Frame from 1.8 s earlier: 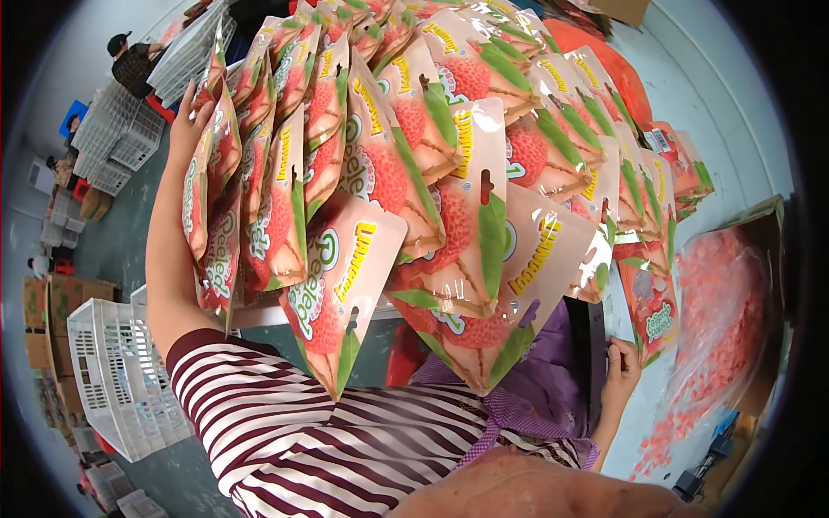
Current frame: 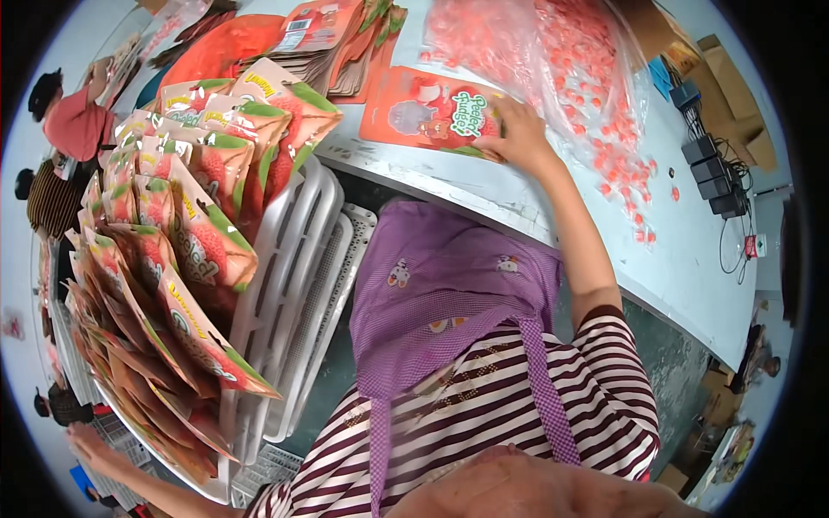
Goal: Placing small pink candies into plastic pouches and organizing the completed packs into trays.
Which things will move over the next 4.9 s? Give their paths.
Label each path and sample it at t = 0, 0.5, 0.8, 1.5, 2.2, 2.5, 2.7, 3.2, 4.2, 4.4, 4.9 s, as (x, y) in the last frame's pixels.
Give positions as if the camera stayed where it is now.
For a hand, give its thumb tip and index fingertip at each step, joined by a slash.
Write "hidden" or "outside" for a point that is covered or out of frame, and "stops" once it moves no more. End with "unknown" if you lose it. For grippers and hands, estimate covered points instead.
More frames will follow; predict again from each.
pink lychee candy pouch: (438, 114) (448, 160) (458, 175) (457, 157) (452, 181) (449, 178) (460, 179) (441, 179) stops
handful of wrapped pink candies: hidden hidden hidden hidden hidden hidden hidden (623, 217) (527, 210) (524, 204) (534, 205)
left hand: (72, 436)/(67, 424) (387, 400)/(397, 357) (445, 257)/(451, 214) (461, 212)/(460, 180) (459, 203)/(457, 194) (460, 228)/(474, 214) (462, 213)/(465, 202) (463, 194)/(459, 188) stops
right hand: (479, 137)/(491, 101) (460, 220)/(460, 174) (469, 231)/(468, 187) (501, 178)/(500, 186) (503, 201)/(506, 191) (494, 200)/(497, 196) (514, 200)/(520, 195) (609, 220)/(628, 207) (522, 213)/(533, 192) (525, 206)/(535, 186) (569, 176)/(591, 165)

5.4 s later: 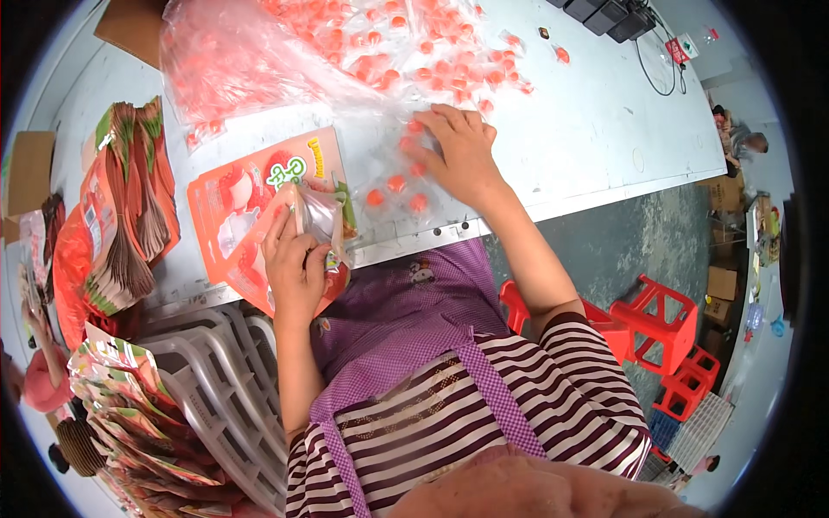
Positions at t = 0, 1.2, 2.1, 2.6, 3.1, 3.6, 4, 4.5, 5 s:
handful of wrapped pink candies: (402, 184) (375, 181) (379, 181) (366, 176) stops
right hand: (413, 155)/(420, 115) (464, 142)/(461, 119) (414, 174)/(409, 151) (420, 133)/(421, 109) (448, 134)/(454, 112) (477, 118)/(478, 107) (483, 99)/(474, 91) (504, 463)/outside (427, 270)/(405, 249)

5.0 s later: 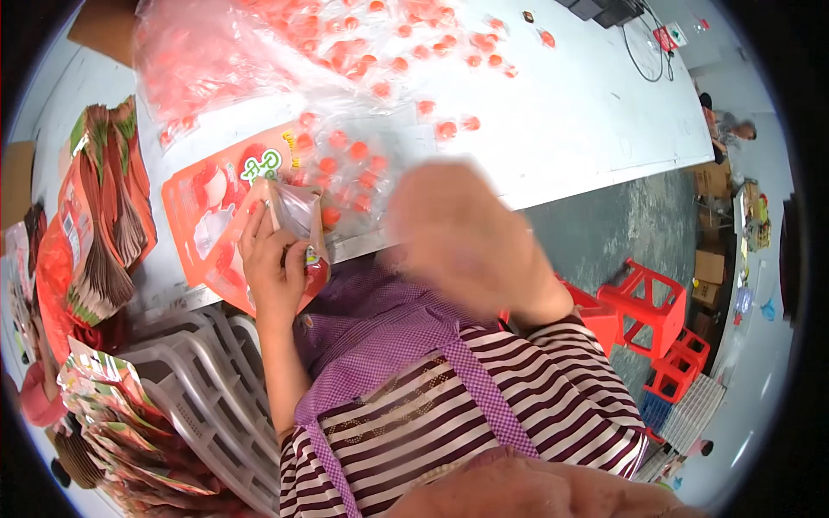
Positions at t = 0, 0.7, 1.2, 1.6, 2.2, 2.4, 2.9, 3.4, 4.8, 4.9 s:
pink lychee candy pouch: (267, 246) (267, 245) (268, 245) (269, 244) (269, 243) (268, 243) (268, 245) (269, 244) (282, 228) (281, 230)
handful of wrapped pink candies: (342, 166) (342, 166) (342, 166) (362, 163) (362, 161) (362, 161) (362, 161) (359, 165) (343, 140) (342, 145)
left hand: (299, 243)/(290, 238) (301, 240)/(294, 236) (302, 241)/(293, 238) (302, 239)/(293, 236) (304, 238)/(294, 236) (302, 238)/(292, 237) (305, 239)/(294, 239) (305, 240)/(295, 236) (330, 212)/(319, 213) (328, 208)/(318, 207)
right hand: (416, 263)/(392, 241) (437, 146)/(426, 127) (430, 99)/(418, 79) (411, 156)/(400, 133) (381, 94)/(371, 61) (401, 94)/(401, 69) (423, 99)/(421, 85) (379, 209)/(359, 137) (340, 120)/(337, 123) (347, 128)/(329, 132)

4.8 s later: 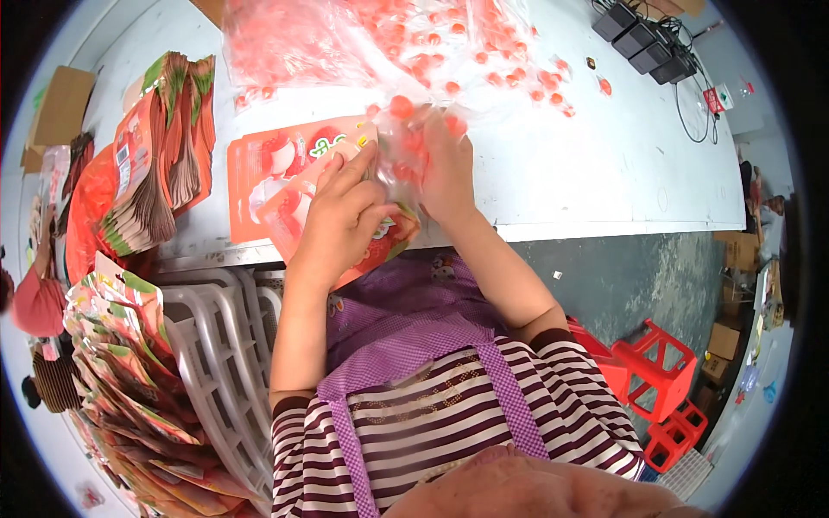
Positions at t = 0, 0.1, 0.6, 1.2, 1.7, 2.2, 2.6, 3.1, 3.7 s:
pink lychee candy pouch: (337, 210) (335, 211) (337, 201) (336, 199) (336, 199) (334, 198) (350, 199) (281, 275) (262, 280)
handful of wrapped pink candies: (409, 142) (407, 146) (405, 155) (389, 160) (392, 165) (379, 160) (380, 161) (379, 184) (398, 195)
left hand: (384, 205)/(374, 203) (383, 201)/(374, 198) (383, 190)/(382, 183) (379, 179)/(371, 173) (381, 186)/(371, 180) (372, 183)/(362, 178) (368, 195)/(364, 195) (288, 304)/(286, 289) (261, 305)/(258, 291)
right hand: (412, 123)/(406, 126) (416, 131)/(398, 133) (425, 137)/(407, 125) (391, 144)/(388, 150) (394, 120)/(391, 148) (391, 185)/(388, 161) (391, 222)/(382, 189) (367, 201)/(357, 171) (347, 158)/(334, 138)

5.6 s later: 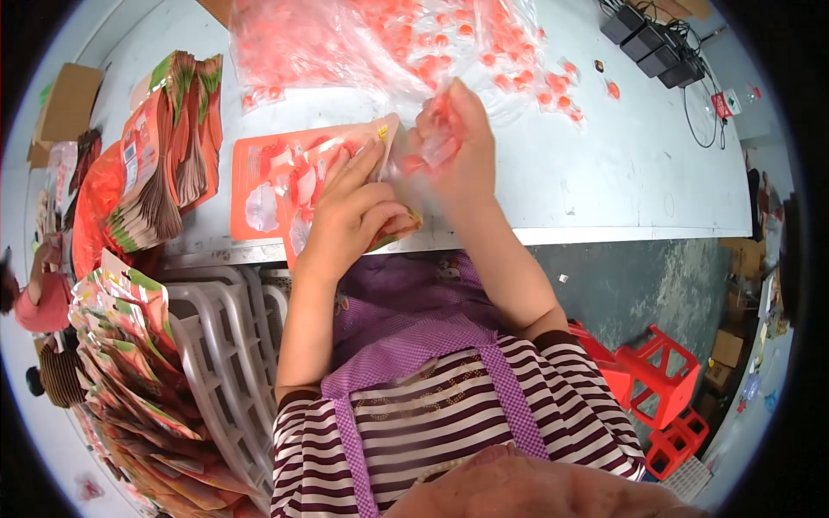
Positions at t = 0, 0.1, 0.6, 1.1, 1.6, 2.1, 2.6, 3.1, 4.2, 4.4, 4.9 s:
pink lychee candy pouch: (347, 194) (341, 200) (349, 207) (375, 227) (363, 257) (354, 294) (368, 314) (390, 294) (357, 297) (365, 299) (349, 315)
handful of wrapped pink candies: (434, 136) (415, 150) (395, 177) hidden hidden hidden hidden hidden hidden hidden hidden
left hand: (392, 206)/(387, 197) (389, 203)/(383, 194) (389, 205)/(384, 199) (375, 240)/(373, 239) (361, 294)/(351, 284) (340, 350)/(346, 316) (386, 355)/(368, 344) (403, 362)/(368, 258) (333, 319)/(324, 298) (334, 318)/(321, 304) (349, 330)/(334, 313)
right hand: (449, 88)/(437, 101) (440, 104)/(433, 109) (410, 165)/(403, 166) (394, 298)/(384, 222) (385, 286)/(364, 266) (393, 309)/(388, 302) (405, 343)/(374, 336) (407, 315)/(379, 296) (395, 287)/(405, 268) (403, 276)/(412, 269) (393, 304)/(391, 285)

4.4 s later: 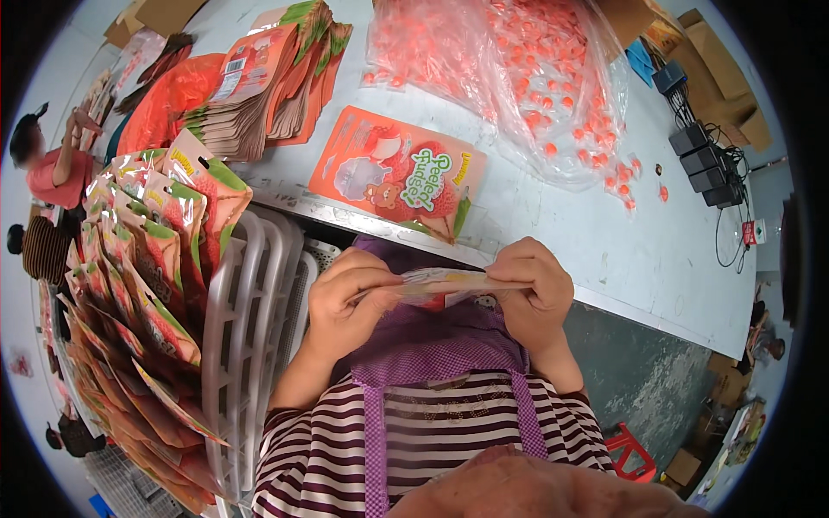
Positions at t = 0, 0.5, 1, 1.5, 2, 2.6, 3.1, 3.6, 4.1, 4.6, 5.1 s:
pink lychee candy pouch: (438, 285) (422, 293) (406, 330) (397, 346) (75, 467) (118, 415) hidden hidden hidden hidden hidden
pink lychee candy pouch: (398, 171) (398, 171) (398, 171) (398, 171) (398, 171) (398, 171) (398, 171) (398, 171) (399, 170) (389, 168) (353, 214)
left hand: (398, 293)/(392, 277) (409, 309)/(408, 287) (404, 342)/(407, 320) (373, 379)/(363, 338) (100, 477)/(89, 467) (123, 428)/(106, 417) (107, 486)/(80, 475) (405, 289)/(401, 246) (428, 250)/(423, 207) (428, 217)/(420, 210) (413, 221)/(401, 200)
right hand: (479, 277)/(492, 271) (465, 296)/(476, 276) (456, 305)/(449, 304) (448, 333)/(461, 305) (389, 305)/(376, 275) (401, 326)/(379, 303) (419, 509)/outside (476, 279)/(456, 279) (477, 185)/(466, 184) (422, 222)/(436, 219) (429, 227)/(449, 233)

